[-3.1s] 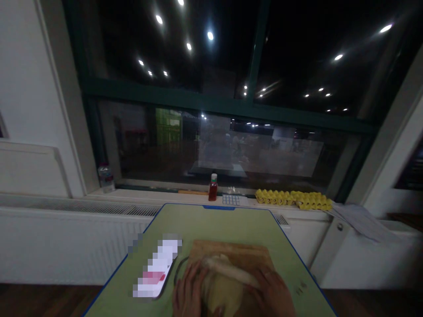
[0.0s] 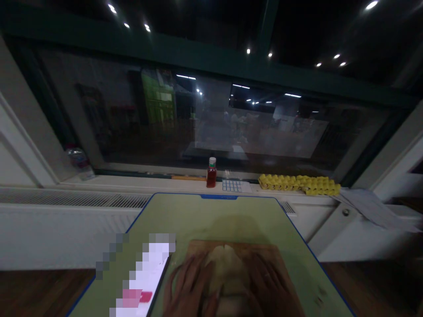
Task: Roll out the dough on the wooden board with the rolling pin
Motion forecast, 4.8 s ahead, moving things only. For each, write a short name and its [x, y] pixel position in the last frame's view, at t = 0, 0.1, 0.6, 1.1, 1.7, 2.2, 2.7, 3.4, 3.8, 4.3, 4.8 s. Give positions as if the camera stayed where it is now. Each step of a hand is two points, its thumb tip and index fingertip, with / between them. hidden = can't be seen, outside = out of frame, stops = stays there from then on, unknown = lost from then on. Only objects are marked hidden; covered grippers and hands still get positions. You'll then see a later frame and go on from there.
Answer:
wooden rolling pin: [228, 302] [226, 311] [229, 287] [229, 284] [234, 292] [231, 292] [230, 277] [227, 286] [228, 272] [227, 270] [224, 264]
left hand: [212, 300]/[214, 268] [214, 309]/[217, 275] [209, 297]/[212, 289] [218, 266]/[216, 250] [216, 281]/[221, 254] [223, 286]/[226, 256] [224, 269]/[222, 243] [229, 281]/[229, 250] [226, 256]/[219, 235] [227, 255]/[219, 233] [220, 238]/[213, 221]
right hand: [248, 292]/[245, 262] [246, 304]/[243, 271] [254, 288]/[243, 276] [242, 259]/[234, 243] [241, 271]/[234, 249] [238, 266]/[231, 247] [231, 251]/[226, 239] [233, 261]/[226, 247] [231, 249]/[227, 234] [230, 249]/[223, 234] [228, 241]/[226, 226]

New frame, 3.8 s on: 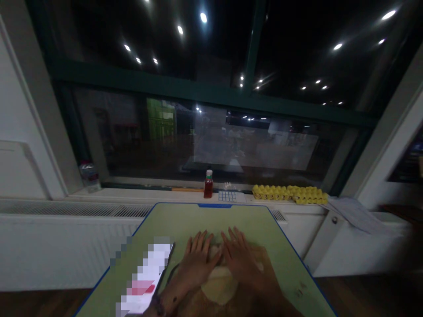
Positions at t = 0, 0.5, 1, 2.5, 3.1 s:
wooden rolling pin: [221, 272] [221, 270] [218, 266] [223, 286] [226, 283]
left hand: [219, 256]/[214, 239] [220, 255]/[214, 237] [215, 242]/[209, 227] [222, 278]/[222, 250] [225, 273]/[223, 248]
right hand: [225, 251]/[221, 239] [223, 251]/[218, 238] [222, 244]/[221, 231] [225, 274]/[219, 253] [224, 268]/[218, 253]

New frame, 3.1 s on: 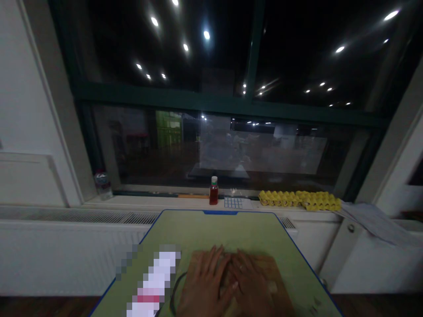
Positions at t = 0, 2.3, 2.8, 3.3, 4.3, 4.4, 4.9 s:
wooden rolling pin: [233, 294] hidden [230, 260] [236, 290] [228, 300] [230, 301] [231, 308]
right hand: [230, 278]/[224, 261] [229, 237]/[227, 232] [228, 245]/[225, 241] [243, 277]/[237, 262] [252, 287]/[246, 282] [257, 294]/[246, 284] outside/[247, 294]

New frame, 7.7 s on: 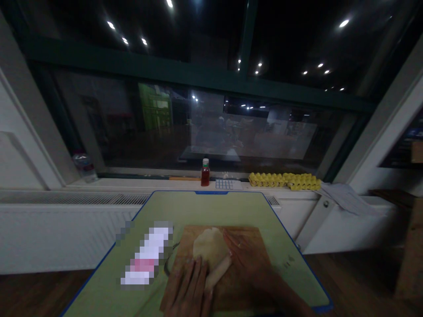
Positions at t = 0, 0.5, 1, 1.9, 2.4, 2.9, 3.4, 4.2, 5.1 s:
wooden rolling pin: [217, 274] [214, 271] [218, 274] [248, 231] [240, 237] [222, 251] [222, 264] [223, 273] [223, 268]
flat round of dough: [211, 251] [211, 251] [211, 251] [214, 253] [218, 255] stops
left hand: [207, 293]/[211, 267] [208, 289]/[207, 263] [207, 293]/[209, 268] [202, 255]/[202, 234] [201, 245]/[202, 234] [190, 247]/[202, 230] [211, 240]/[211, 230] [208, 253]/[216, 235] [210, 254]/[214, 234]
right hand: [232, 255]/[224, 236] [223, 242]/[217, 231] [234, 268]/[228, 246] [261, 252]/[256, 246] [255, 257]/[253, 248] [245, 263]/[241, 252] [240, 260]/[236, 247] [246, 263]/[236, 245] [241, 257]/[233, 240]

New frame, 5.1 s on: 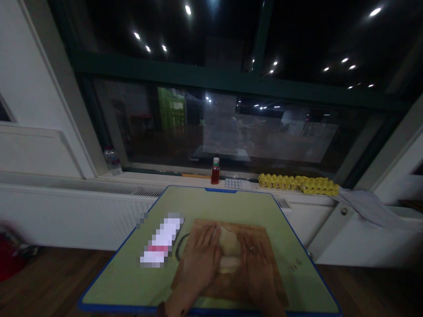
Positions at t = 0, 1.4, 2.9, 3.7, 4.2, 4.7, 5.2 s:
wooden rolling pin: [228, 262] [253, 222] [251, 226] [251, 226] [249, 226] [225, 251] [228, 255]
flat round of dough: [225, 249] [221, 251] [219, 247] [212, 237] [223, 249] stops
left hand: [216, 247]/[220, 230] [222, 287]/[227, 268] [228, 269]/[234, 242] [222, 245]/[218, 223] [223, 276]/[233, 240] [220, 292]/[232, 287] [214, 252]/[211, 234]
right hand: [246, 254]/[239, 237] [257, 242]/[257, 229] [252, 246]/[254, 232] [253, 246]/[253, 231] [251, 245]/[251, 233] [248, 261]/[240, 246] [242, 238]/[236, 228]

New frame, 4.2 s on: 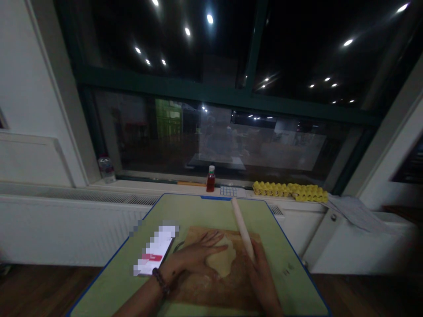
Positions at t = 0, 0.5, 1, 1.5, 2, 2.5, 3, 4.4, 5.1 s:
wooden rolling pin: [244, 232] [220, 258] [223, 263] [224, 270] [225, 272] [242, 242] [252, 228] [223, 257] [225, 267]
left hand: [218, 283]/[228, 246] [214, 297]/[226, 292] [209, 259]/[207, 242] [208, 264]/[213, 244] [216, 276]/[219, 250] [219, 267]/[209, 236] [229, 272]/[228, 243] [216, 245]/[216, 229] [212, 267]/[219, 248]
right hand: [245, 251]/[246, 239] [243, 267]/[235, 252] [237, 244]/[231, 234] [243, 257]/[235, 241] [243, 266]/[235, 253] [257, 259]/[255, 258] [257, 249]/[254, 241] [238, 258]/[235, 253] [245, 258]/[235, 242]

